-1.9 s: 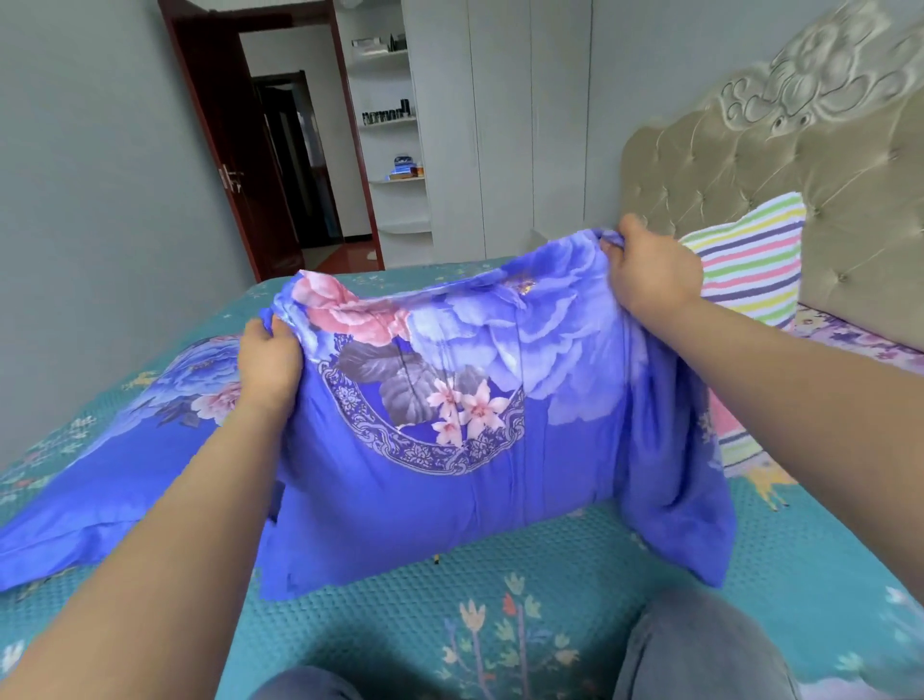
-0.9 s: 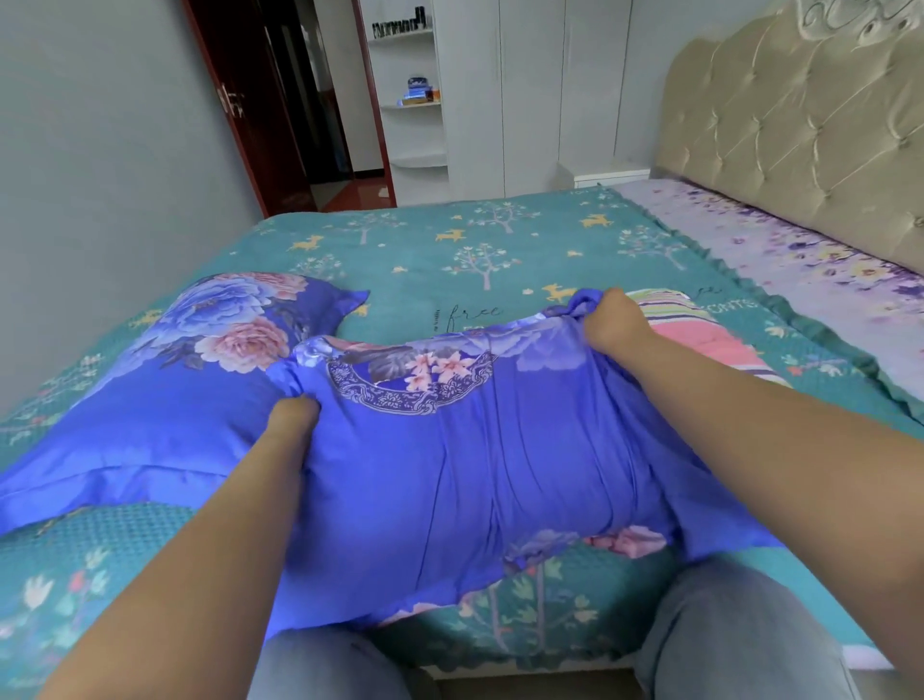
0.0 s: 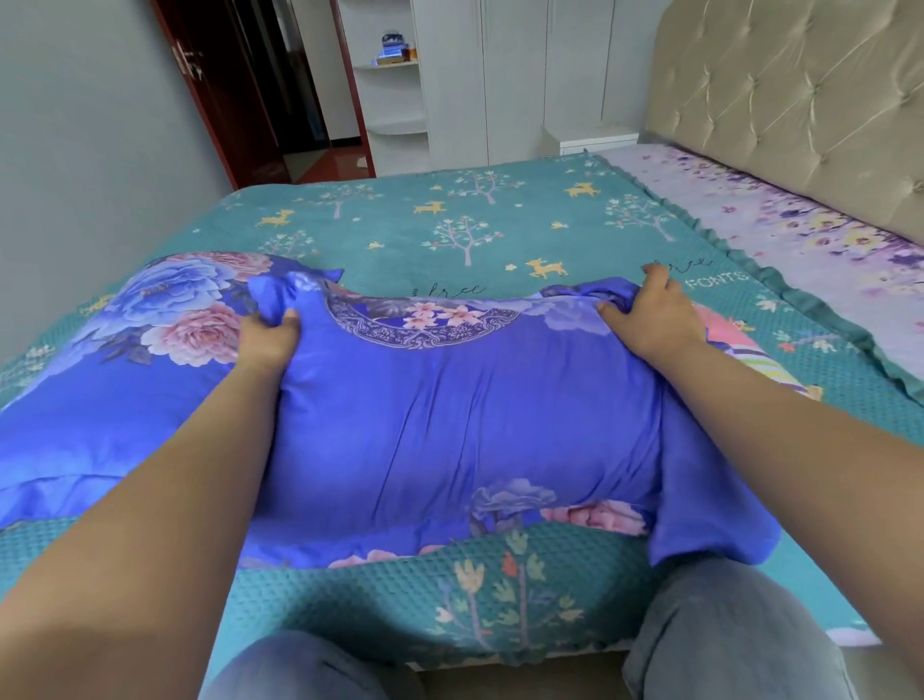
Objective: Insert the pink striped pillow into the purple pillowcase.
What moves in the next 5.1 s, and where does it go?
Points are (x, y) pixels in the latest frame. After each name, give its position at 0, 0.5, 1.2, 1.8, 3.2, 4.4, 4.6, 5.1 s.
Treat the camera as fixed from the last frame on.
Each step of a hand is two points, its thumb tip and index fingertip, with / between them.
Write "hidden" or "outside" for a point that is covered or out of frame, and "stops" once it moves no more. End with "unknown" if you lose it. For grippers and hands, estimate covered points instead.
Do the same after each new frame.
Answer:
purple floral pillowcase: (476, 426) (499, 442) (454, 437) (455, 427) (515, 376) (474, 455) (470, 454) (468, 463)
pink striped pillow: (736, 346) (802, 429) (760, 423) (765, 424) (658, 425) (718, 408) (711, 415) (726, 423)
left hand: (290, 316)/(292, 339) (493, 402)/(428, 387) (553, 407)/(551, 421) (558, 507)/(514, 439) (357, 355)/(349, 352) (419, 380)/(369, 374) (411, 410)/(377, 415) (383, 393)/(378, 404)
right hand: (605, 304)/(649, 274) (612, 351)/(719, 321) (633, 371)/(621, 386) (621, 394)/(636, 417) (668, 333)/(656, 321) (559, 370)/(560, 356) (551, 387)/(560, 360) (562, 398)/(563, 361)

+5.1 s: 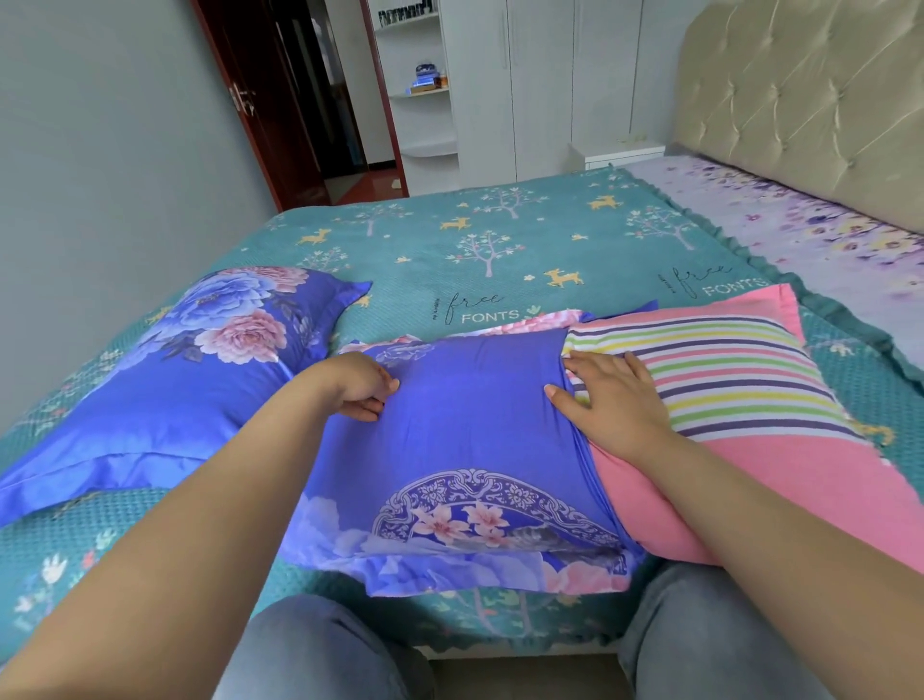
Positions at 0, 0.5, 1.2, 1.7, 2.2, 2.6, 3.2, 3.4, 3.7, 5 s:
purple floral pillowcase: (469, 447) (430, 416) (446, 451) (451, 427) (428, 424) (443, 434) (454, 437) (461, 435) (459, 440) (440, 462)
pink striped pillow: (707, 411) (707, 416) (675, 415) (634, 408) (583, 395) (592, 398) (602, 398) (615, 400) (624, 400) (636, 393)
left hand: (396, 384)/(390, 393) (532, 350)/(526, 359) (311, 462)/(320, 504) (302, 481)/(300, 501) (268, 465)/(268, 496) (291, 462)/(286, 498) (335, 491)/(315, 502) (328, 487)/(308, 493) (317, 507)/(309, 504) (332, 468)/(333, 477)
right hand: (552, 386)/(560, 357) (525, 390)/(542, 408) (487, 382)/(493, 353) (327, 530)/(304, 474) (298, 516)/(289, 483) (313, 509)/(329, 491) (329, 524)/(334, 494) (342, 525)/(343, 488) (354, 529)/(344, 494) (398, 428)/(423, 421)

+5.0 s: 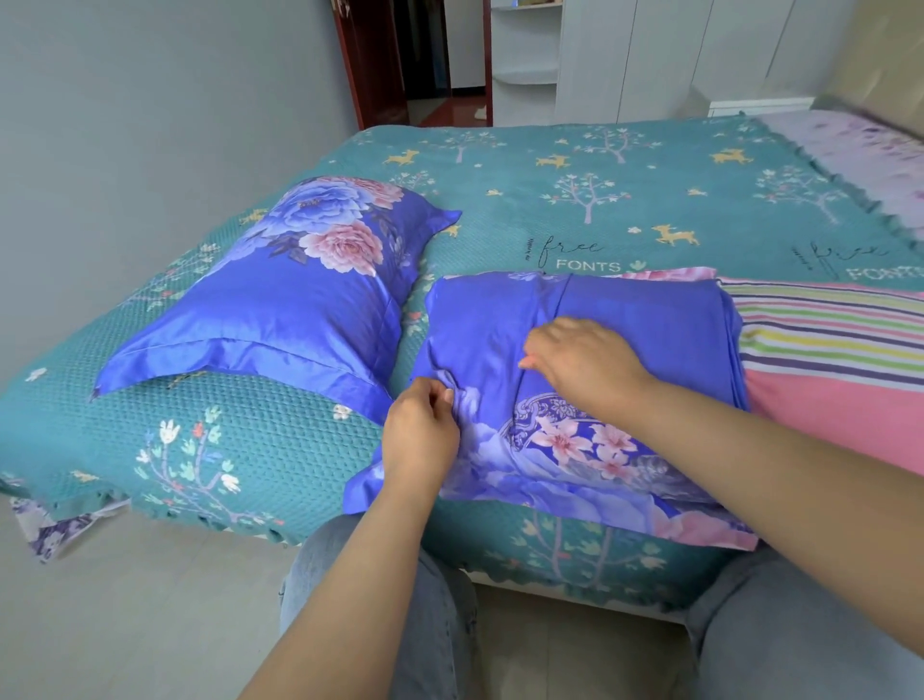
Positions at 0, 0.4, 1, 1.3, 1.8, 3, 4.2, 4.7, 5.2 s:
purple floral pillowcase: (556, 404) (567, 389) (600, 383) (602, 384) (551, 384) (600, 391) (606, 389) (575, 268) (532, 291)
pink striped pillow: (823, 368) (857, 412) outside outside (890, 440) outside (897, 451) (754, 465) (673, 482)
left hand: (442, 390)/(441, 399) (532, 401)/(501, 360) (577, 384)/(524, 338) (568, 393)/(559, 391) (656, 377)/(653, 386) (604, 345)/(593, 306) (499, 328)/(471, 338) (530, 107)/(515, 121) (641, 378)/(636, 308)
right hand: (518, 362)/(542, 359) (655, 351)/(745, 348) (777, 359)/(786, 385) (776, 357)/(786, 389) (664, 387)/(670, 383) (697, 268)/(737, 278) (769, 270)/(790, 289) (840, 299)/(840, 320) (651, 314)/(667, 299)

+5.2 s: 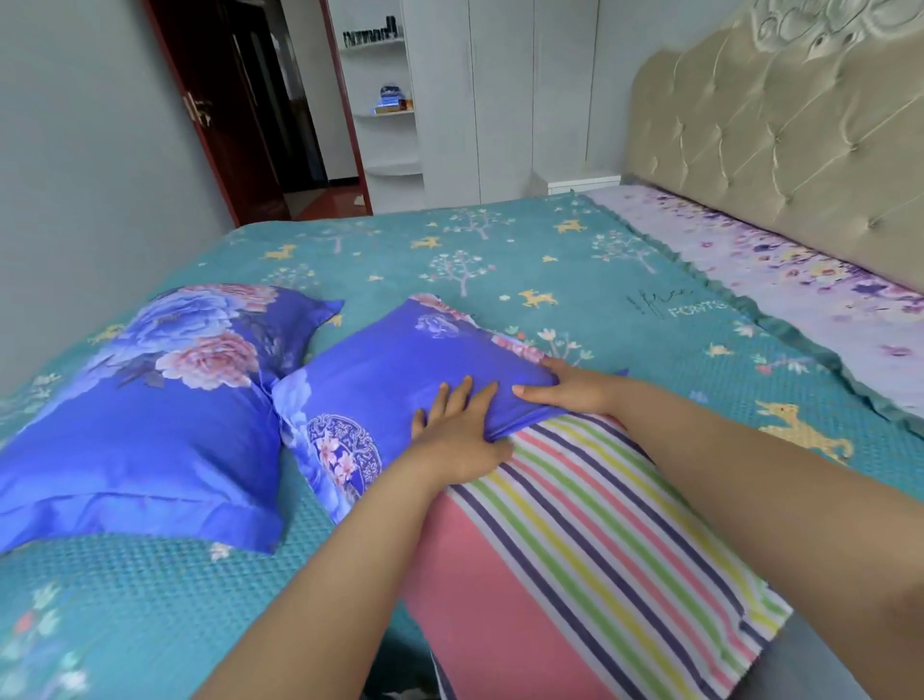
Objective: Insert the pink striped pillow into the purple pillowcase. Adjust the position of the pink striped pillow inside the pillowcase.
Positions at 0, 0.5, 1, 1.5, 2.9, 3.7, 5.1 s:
purple floral pillowcase: (404, 382) (428, 380) (515, 334) (505, 344) (506, 372) (546, 214) (443, 318)
pink striped pillow: (563, 541) (541, 557) (519, 529) (512, 538) (527, 552) (569, 424) (451, 423)
left hand: (514, 448)/(499, 382) (404, 442)/(356, 430) (450, 380)/(450, 382) (392, 419)/(386, 407) (374, 458)/(378, 451) (477, 371)/(487, 378) (362, 440)/(332, 394)
right hand: (512, 386)/(528, 367) (541, 369)/(549, 363) (493, 402)/(525, 373) (517, 416)/(514, 396) (645, 439)/(650, 435) (572, 266)/(563, 239) (528, 352)/(532, 335)

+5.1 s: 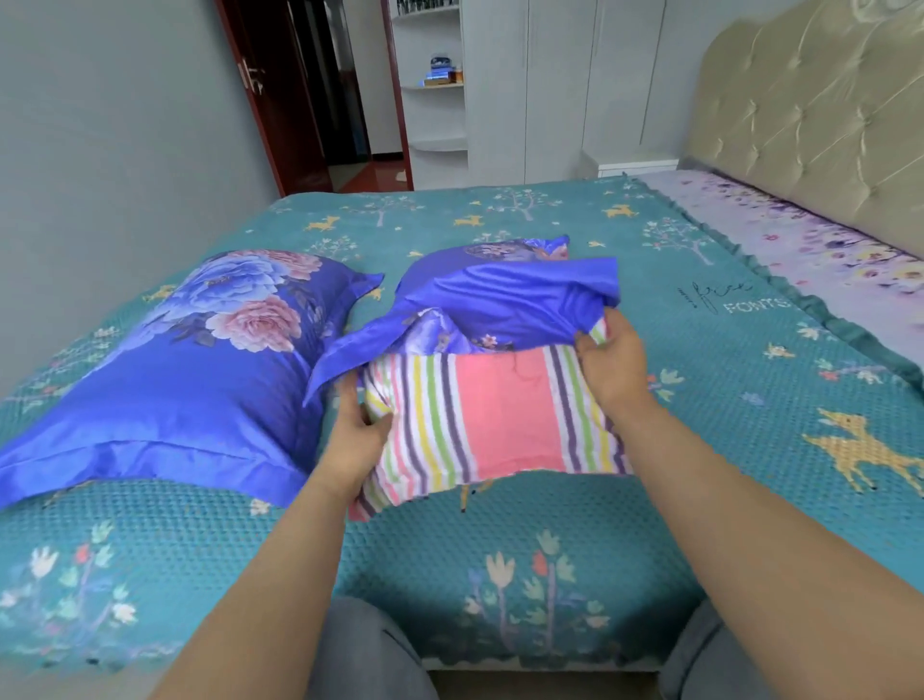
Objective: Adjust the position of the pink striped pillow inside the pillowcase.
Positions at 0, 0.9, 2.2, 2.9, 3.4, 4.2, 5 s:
purple floral pillowcase: (491, 296) (528, 353) (564, 371) (546, 394) (549, 392) (557, 365) (562, 369)
pink striped pillow: (491, 404) (578, 508) (574, 522) (734, 527) (710, 586) (710, 603) (392, 502)
left hand: (401, 414)/(373, 365) (493, 482)/(468, 419) (503, 445)/(504, 373) (436, 535)/(421, 523) (539, 430)/(511, 410) (612, 405)/(603, 410) (691, 515)/(686, 443)
right hand: (577, 337)/(582, 320) (602, 411)/(601, 418) (629, 534)/(636, 501) (534, 490)/(534, 428) (611, 384)/(653, 388) (685, 407)/(694, 424) (725, 440)/(731, 457)

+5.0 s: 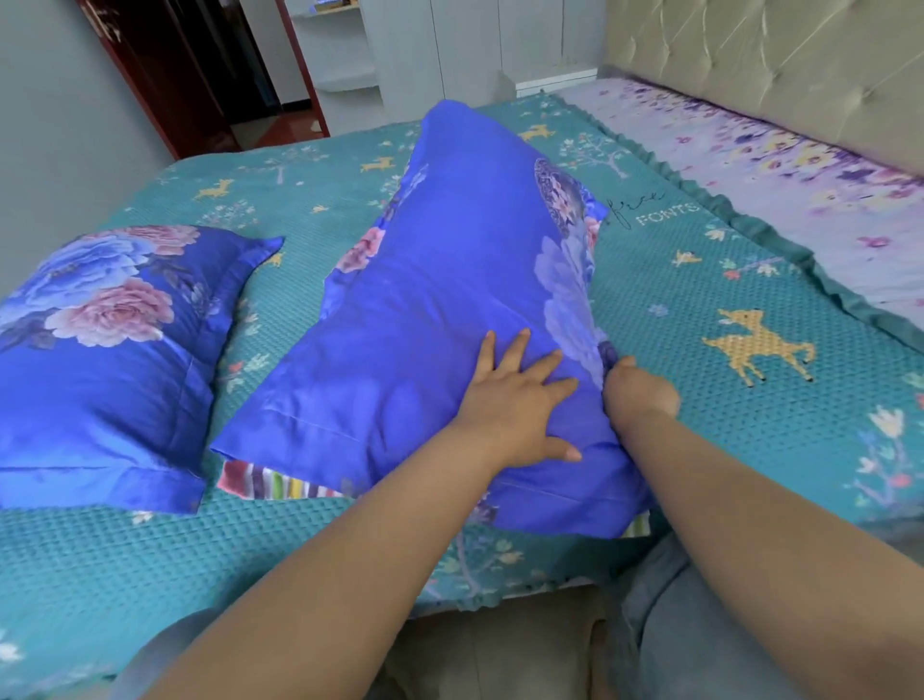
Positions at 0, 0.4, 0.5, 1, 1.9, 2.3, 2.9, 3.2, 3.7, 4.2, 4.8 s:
purple floral pillowcase: (448, 310) (456, 332) (453, 334) (455, 334) (451, 357) (450, 356) (407, 337) (427, 324) (415, 331) (423, 336) (417, 349)
pink striped pillow: (274, 483) (267, 502) (264, 490) (255, 496) (321, 510) (317, 490) (269, 490) (269, 483) (298, 491) (280, 482) (314, 501)
left hand: (578, 440)/(574, 367) (585, 440)/(592, 449) (626, 488)/(636, 500) (526, 407)/(518, 385) (306, 395)/(264, 421) (271, 421)/(241, 437) (217, 425)/(234, 467) (244, 437)/(269, 474) (241, 444)/(268, 492) (217, 446)/(241, 429) (243, 503)/(287, 492)
right hand: (621, 357)/(632, 373) (581, 378)/(609, 408) (578, 397)/(602, 423) (567, 414)/(566, 426) (624, 481)/(633, 459) (601, 468)/(640, 445) (442, 365)/(466, 361) (326, 460)/(326, 371) (324, 490)/(329, 396) (306, 460)/(297, 376) (285, 479)/(270, 447)

